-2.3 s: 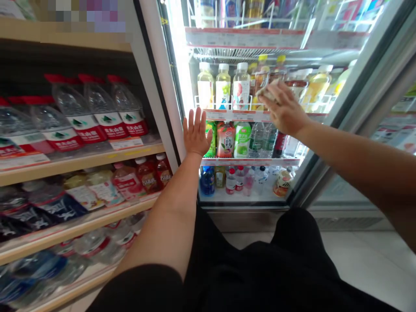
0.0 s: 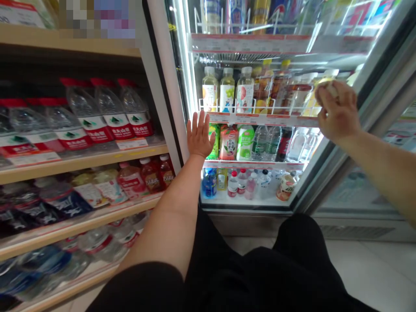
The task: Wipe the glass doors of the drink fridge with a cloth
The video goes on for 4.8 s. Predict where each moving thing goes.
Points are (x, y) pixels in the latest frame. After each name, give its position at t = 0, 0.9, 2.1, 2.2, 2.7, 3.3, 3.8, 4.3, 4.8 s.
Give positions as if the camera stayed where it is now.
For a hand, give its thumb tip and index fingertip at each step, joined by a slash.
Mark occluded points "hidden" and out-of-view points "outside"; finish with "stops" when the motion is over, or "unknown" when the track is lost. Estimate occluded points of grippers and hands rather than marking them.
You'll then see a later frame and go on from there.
small beige cloth: (327, 89) (332, 114) (272, 96) (278, 86) (262, 100) (272, 86) (257, 102) (261, 83) (251, 95)
right hand: (315, 111)/(314, 92) (328, 128)/(319, 112) (273, 113)/(260, 97) (275, 104)/(266, 82) (264, 115)/(252, 102) (269, 107)/(261, 89) (260, 113)/(246, 104) (256, 105)/(247, 84) (256, 109)/(239, 96)

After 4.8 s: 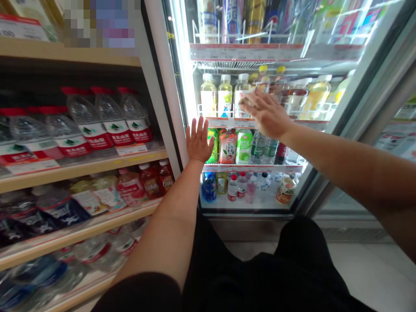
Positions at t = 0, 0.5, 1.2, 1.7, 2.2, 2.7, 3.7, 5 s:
small beige cloth: (249, 101) (263, 94) (262, 97) (252, 123) (242, 102) (235, 96) (237, 83) (248, 81)
left hand: (213, 137)/(207, 121) (214, 137)/(207, 121) (213, 138)/(207, 122) (242, 135)/(253, 123) (235, 110)/(245, 94) (226, 109)/(240, 88) (234, 95)/(246, 82) (242, 94)/(251, 92)
right hand: (254, 113)/(238, 101) (261, 112)/(248, 101) (264, 116)/(250, 99) (264, 122)/(269, 88) (271, 134)/(284, 91) stops

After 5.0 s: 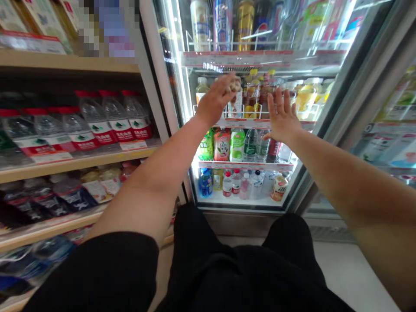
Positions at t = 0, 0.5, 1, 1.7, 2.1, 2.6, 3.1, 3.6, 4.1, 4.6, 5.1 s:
small beige cloth: (233, 85) (228, 85) (224, 85) (229, 127) (227, 127) (225, 129) (225, 128) (222, 104) (229, 99) (220, 103) (217, 114)
left hand: (228, 97)/(237, 95) (231, 108)/(240, 88) (230, 104)/(233, 84) (230, 141)/(238, 129) (229, 141)/(235, 128) (227, 141)/(234, 131) (227, 142)/(235, 132) (228, 120)/(231, 104) (231, 117)/(238, 102) (226, 119)/(232, 104) (225, 130)/(229, 114)

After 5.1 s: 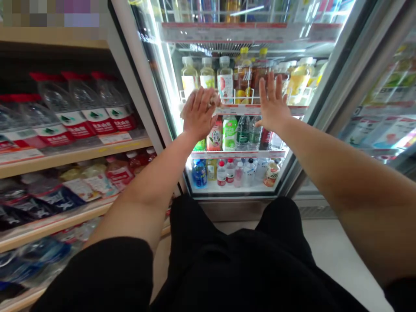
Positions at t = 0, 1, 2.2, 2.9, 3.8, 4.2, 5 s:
small beige cloth: (206, 101) (210, 127) (210, 105) (218, 79) (220, 125) (220, 142) (200, 115)
left hand: (215, 118)/(219, 100) (215, 140)/(217, 125) (217, 116)/(216, 96) (229, 97)/(232, 76) (224, 137)/(232, 128) (223, 153)/(231, 146) (210, 127)/(214, 114)
right hand: (256, 123)/(260, 80) (254, 122)/(259, 81) (251, 122)/(259, 82) (247, 120)/(258, 81) (247, 119)/(257, 82) (248, 122)/(258, 82) (246, 124)/(260, 83)

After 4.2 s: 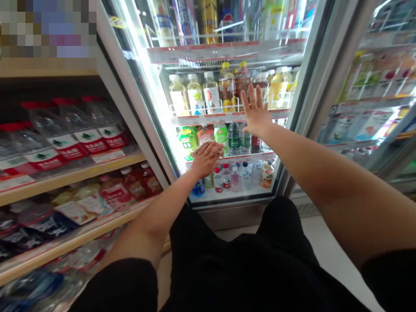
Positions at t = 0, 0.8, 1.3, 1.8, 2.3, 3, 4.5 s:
small beige cloth: (213, 150) (191, 126) (185, 103) (191, 78) (183, 98) (198, 155) (216, 127)
left hand: (217, 160)/(223, 152) (201, 137)/(203, 124) (198, 116)/(197, 100) (208, 91)/(204, 70) (200, 108)/(195, 88) (211, 163)/(214, 150) (199, 128)/(193, 111)
right hand: (237, 128)/(240, 91) (235, 130)/(242, 92) (232, 127)/(242, 92) (234, 128)/(242, 92) (231, 129)/(240, 92) (236, 130)/(240, 93) (218, 127)/(210, 130)

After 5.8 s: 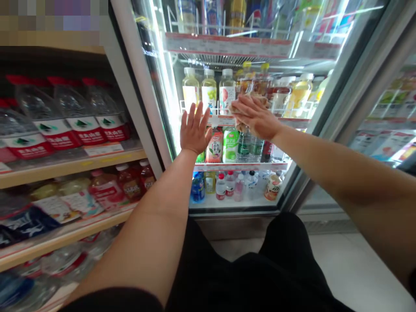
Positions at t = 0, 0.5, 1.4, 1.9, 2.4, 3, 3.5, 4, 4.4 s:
small beige cloth: (243, 114) (248, 92) (254, 80) (252, 79) (256, 94) (257, 111) (283, 90) (288, 95) (299, 91)
right hand: (242, 121)/(228, 112) (248, 103)/(232, 91) (247, 99)/(235, 78) (250, 94)/(240, 71) (254, 106)/(243, 87) (258, 120)/(242, 109) (278, 105)/(272, 81) (286, 111)/(280, 89) (297, 104)/(293, 81)

